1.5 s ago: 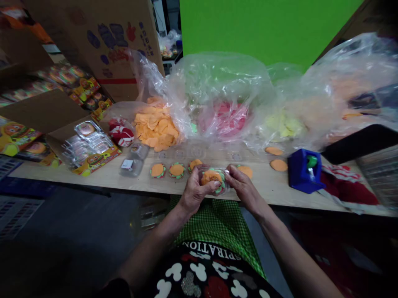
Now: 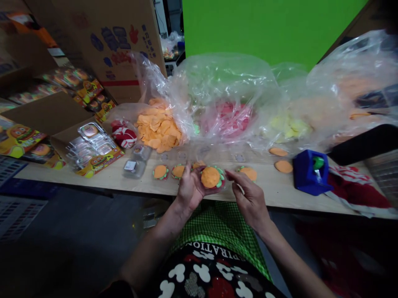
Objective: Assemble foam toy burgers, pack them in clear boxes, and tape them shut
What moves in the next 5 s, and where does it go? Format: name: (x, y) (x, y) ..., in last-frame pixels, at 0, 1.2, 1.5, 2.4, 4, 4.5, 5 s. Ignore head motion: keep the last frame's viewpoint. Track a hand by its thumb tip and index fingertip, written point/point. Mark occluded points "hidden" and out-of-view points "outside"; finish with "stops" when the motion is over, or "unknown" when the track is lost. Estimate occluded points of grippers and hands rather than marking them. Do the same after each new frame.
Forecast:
foam toy burger in clear box: (211, 178) (212, 180) (207, 182) (206, 183) (217, 186) (220, 174) (215, 182)
left hand: (189, 163)/(207, 167) (201, 168)/(207, 168) (192, 162)/(209, 170) (215, 181)/(205, 174) (217, 175)/(216, 180) (216, 180)/(212, 181) (211, 171)/(211, 175)
right hand: (234, 183)/(225, 173) (236, 165)/(230, 146) (229, 181)/(208, 172) (216, 175)/(224, 186) (221, 165)/(219, 175) (222, 158)/(222, 167) (219, 163)/(216, 173)

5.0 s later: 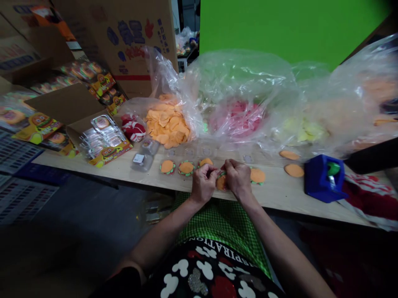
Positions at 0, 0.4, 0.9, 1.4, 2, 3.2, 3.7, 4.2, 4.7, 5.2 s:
foam toy burger in clear box: (221, 180) (226, 173) (232, 172) (239, 180) (216, 220) (221, 229) (213, 230) (214, 227) (215, 230) (214, 207)
left hand: (219, 169)/(218, 173) (224, 170)/(222, 164) (224, 164)/(232, 169) (234, 173)/(236, 170) (226, 230)/(214, 221) (216, 222)/(213, 222) (212, 217)/(208, 218) (210, 217)/(207, 217) (219, 230)/(216, 223) (220, 209)/(211, 195)
right hand: (227, 161)/(223, 171) (261, 156)/(253, 154) (331, 186)/(333, 186) (336, 179)/(338, 181) (219, 216)/(225, 222) (227, 219)/(233, 227) (216, 222)/(225, 230) (221, 221)/(230, 229) (218, 219)/(228, 227) (221, 201)/(227, 209)

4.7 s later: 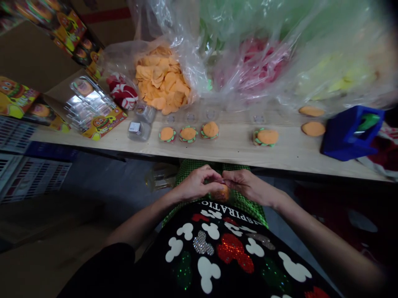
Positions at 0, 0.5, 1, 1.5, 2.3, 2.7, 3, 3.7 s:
foam toy burger in clear box: (220, 191) (219, 170) (222, 168) (224, 162) (230, 151) (223, 152) (224, 148) (222, 192)
left hand: (224, 191)/(221, 185) (226, 172)/(216, 159) (232, 173)/(221, 160) (231, 158)/(221, 152) (241, 151)/(229, 141) (230, 148)/(222, 140) (235, 147)/(223, 138) (230, 199)/(226, 183)
right hand: (224, 182)/(233, 188) (227, 164)/(233, 172) (235, 161)/(243, 171) (239, 150)/(243, 162) (242, 137)/(246, 148) (236, 136)/(240, 149) (235, 137)/(240, 147) (227, 178)/(235, 187)

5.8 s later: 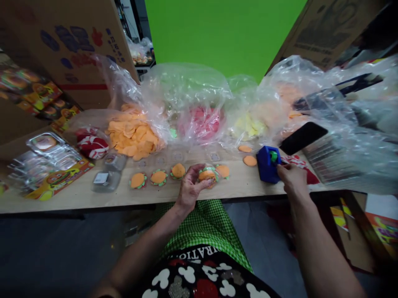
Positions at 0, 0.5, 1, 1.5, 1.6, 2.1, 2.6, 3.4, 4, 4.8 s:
foam toy burger in clear box: (208, 175) (211, 177) (206, 175) (200, 175) (200, 175) (204, 176) (212, 176) (217, 188) (206, 188) (204, 195)
left hand: (215, 181)/(205, 167) (215, 176)/(206, 167) (207, 169)/(204, 167) (203, 170)/(194, 164) (203, 170)/(192, 164) (203, 172)/(198, 168) (207, 175)/(207, 170) (215, 186)/(214, 173) (201, 182)/(205, 175) (207, 194)/(204, 182)

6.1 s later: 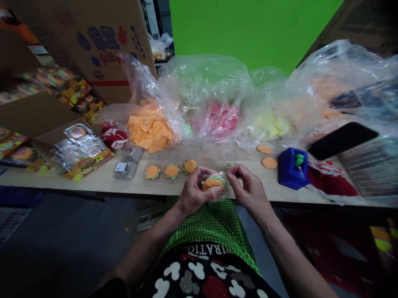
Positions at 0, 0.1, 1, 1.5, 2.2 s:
foam toy burger in clear box: (215, 185) (214, 186) (207, 189) (203, 181) (206, 177)
left hand: (222, 190)/(214, 176) (220, 191)/(214, 177) (213, 192)/(207, 179) (208, 184)/(201, 173) (211, 179)/(204, 167)
right hand: (228, 173)/(230, 179) (226, 173)/(230, 181) (217, 179)/(220, 186) (220, 174)/(219, 174) (215, 177)/(213, 169)

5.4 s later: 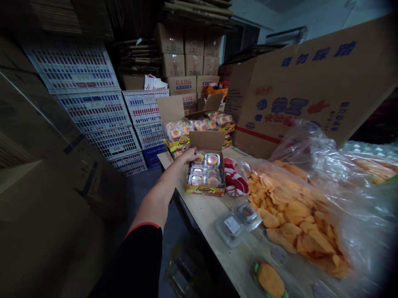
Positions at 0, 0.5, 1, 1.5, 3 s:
foam toy burger in clear box: (198, 158) (197, 159) (210, 168) (235, 185) (235, 185)

